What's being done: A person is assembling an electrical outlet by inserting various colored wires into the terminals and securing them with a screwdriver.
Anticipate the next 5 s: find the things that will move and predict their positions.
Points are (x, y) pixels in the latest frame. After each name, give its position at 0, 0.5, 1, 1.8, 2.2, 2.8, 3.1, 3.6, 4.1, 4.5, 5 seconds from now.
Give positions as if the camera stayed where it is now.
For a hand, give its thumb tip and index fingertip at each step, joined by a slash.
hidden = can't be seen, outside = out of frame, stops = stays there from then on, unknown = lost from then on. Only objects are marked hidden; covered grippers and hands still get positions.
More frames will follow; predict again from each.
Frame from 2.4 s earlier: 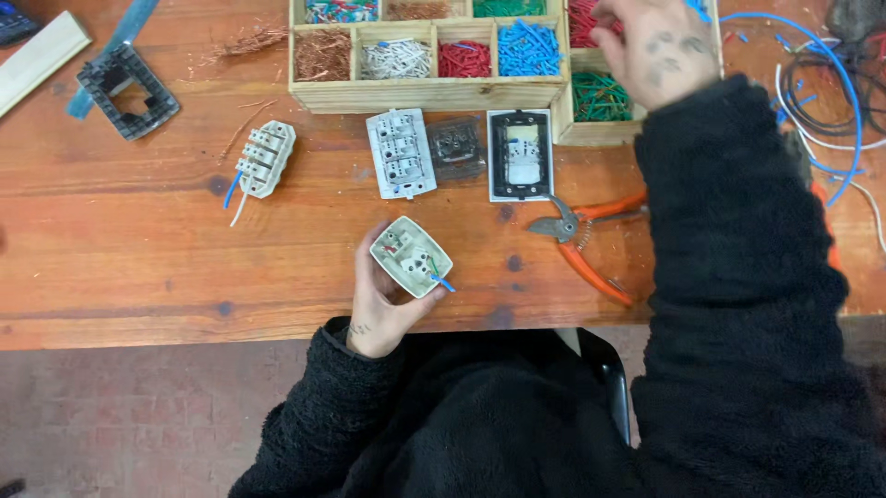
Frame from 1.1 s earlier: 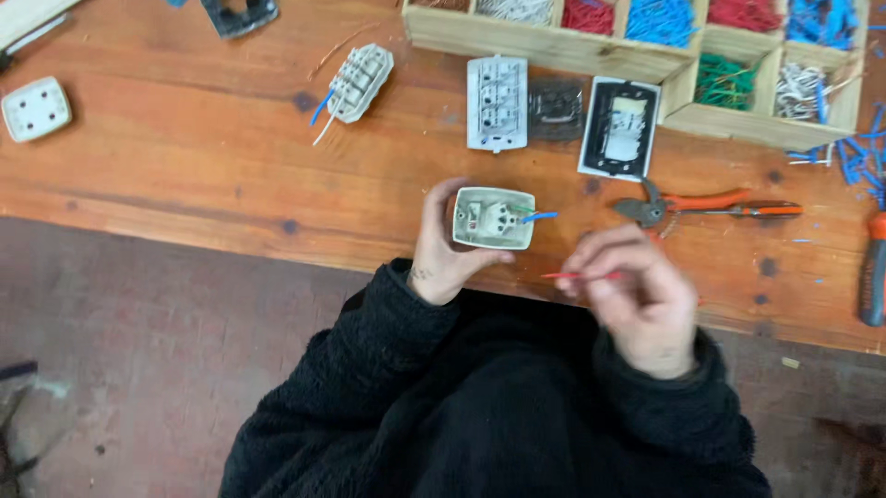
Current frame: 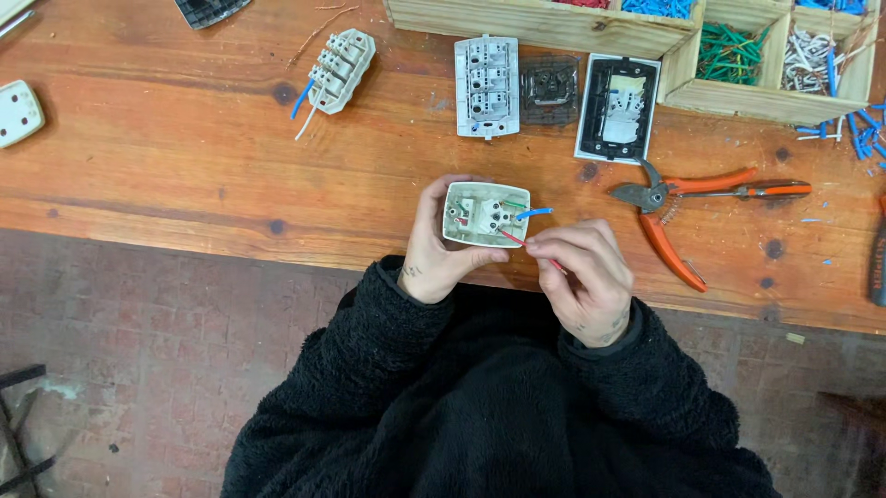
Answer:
short red wire: (523, 243) (511, 232) (507, 237) (523, 248) (500, 238) (497, 239) (505, 245) (512, 248) (503, 248) (504, 254) (495, 245)
left hand: (507, 258)/(462, 178) (503, 248)/(460, 176) (503, 253)/(461, 176) (509, 250)/(460, 169) (505, 247)/(459, 174) (495, 243)/(452, 173) (501, 249)/(456, 177) (511, 258)/(466, 177) (500, 251)/(458, 176) (502, 256)/(462, 172) (506, 264)/(450, 171)
right hand: (537, 249)/(526, 246) (527, 239)/(518, 237) (526, 245)/(516, 243) (559, 264)/(552, 252) (512, 246)/(509, 242) (500, 236)/(499, 239) (501, 247)/(497, 236) (527, 261)/(524, 242) (516, 245)/(509, 242) (519, 259)/(516, 243) (743, 225)/(744, 210)

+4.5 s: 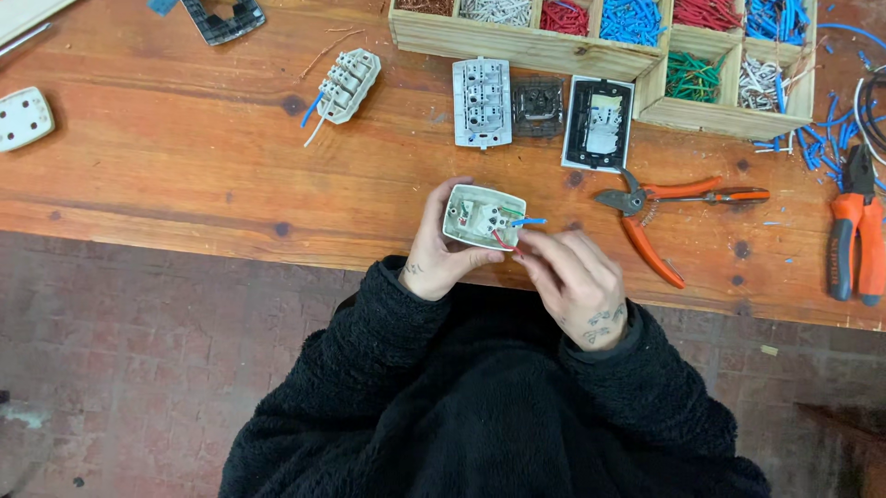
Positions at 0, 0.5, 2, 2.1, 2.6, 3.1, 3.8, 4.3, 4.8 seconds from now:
orange-handled screwdriver: (713, 196) (713, 196) (810, 236) (802, 230) (524, 197) (518, 192) (499, 183) (482, 186) (481, 194)
right hand: (519, 250)/(516, 234) (715, 221)/(715, 208) (833, 262)/(829, 243) (872, 256)/(845, 217) (548, 206)/(549, 163) (541, 198)/(539, 158) (517, 188)/(489, 131) (495, 179)/(454, 147) (483, 203)/(469, 168)

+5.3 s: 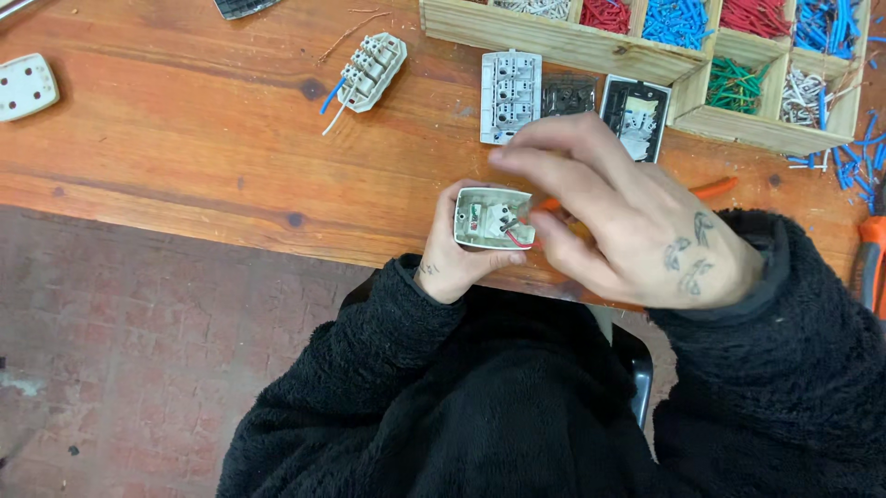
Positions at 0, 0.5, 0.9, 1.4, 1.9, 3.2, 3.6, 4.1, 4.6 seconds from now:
orange-handled screwdriver: (534, 209) (527, 211) (529, 209) (540, 208) (529, 208) (553, 206) (541, 209) (552, 212) (579, 204)
right hand: (534, 212)/(499, 156) (535, 219)/(510, 173) (524, 220)/(514, 174) (560, 214)/(515, 159) (519, 232)/(527, 184) (528, 219)/(534, 157) (545, 222)/(549, 183) (579, 228)/(548, 193) (509, 226)/(612, 211)

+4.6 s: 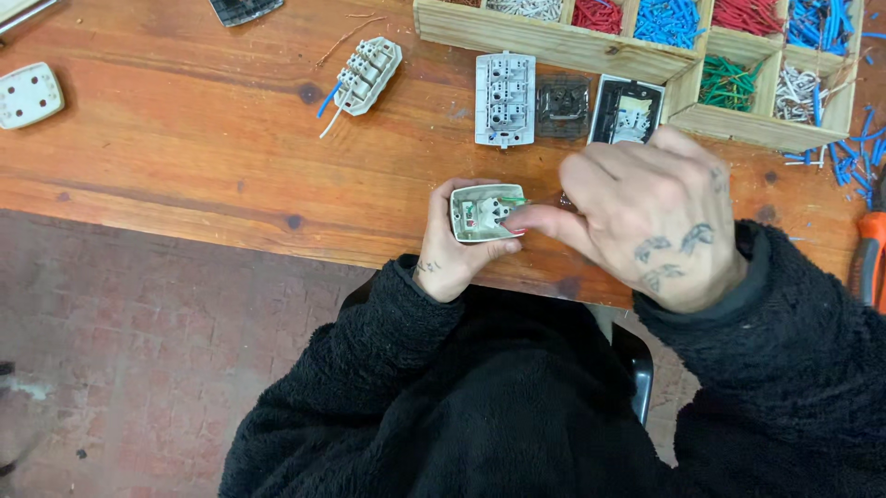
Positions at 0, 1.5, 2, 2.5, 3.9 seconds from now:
white outlet box: (487, 213) (486, 212) (498, 215) (485, 188) (413, 81)
short red wire: (515, 232) hidden (519, 242) (493, 222) (412, 55)
orange-handled screwdriver: (565, 199) (533, 208) (860, 195) (755, 240) (748, 227)
left hand: (516, 250)/(475, 190) (515, 250)/(473, 186) (520, 258)/(474, 163) (487, 216)/(455, 153) (354, 164)/(369, 164)
right hand: (502, 224)/(603, 208) (491, 226)/(579, 215) outside/(882, 206) (753, 255)/(772, 262) (424, 120)/(410, 24)

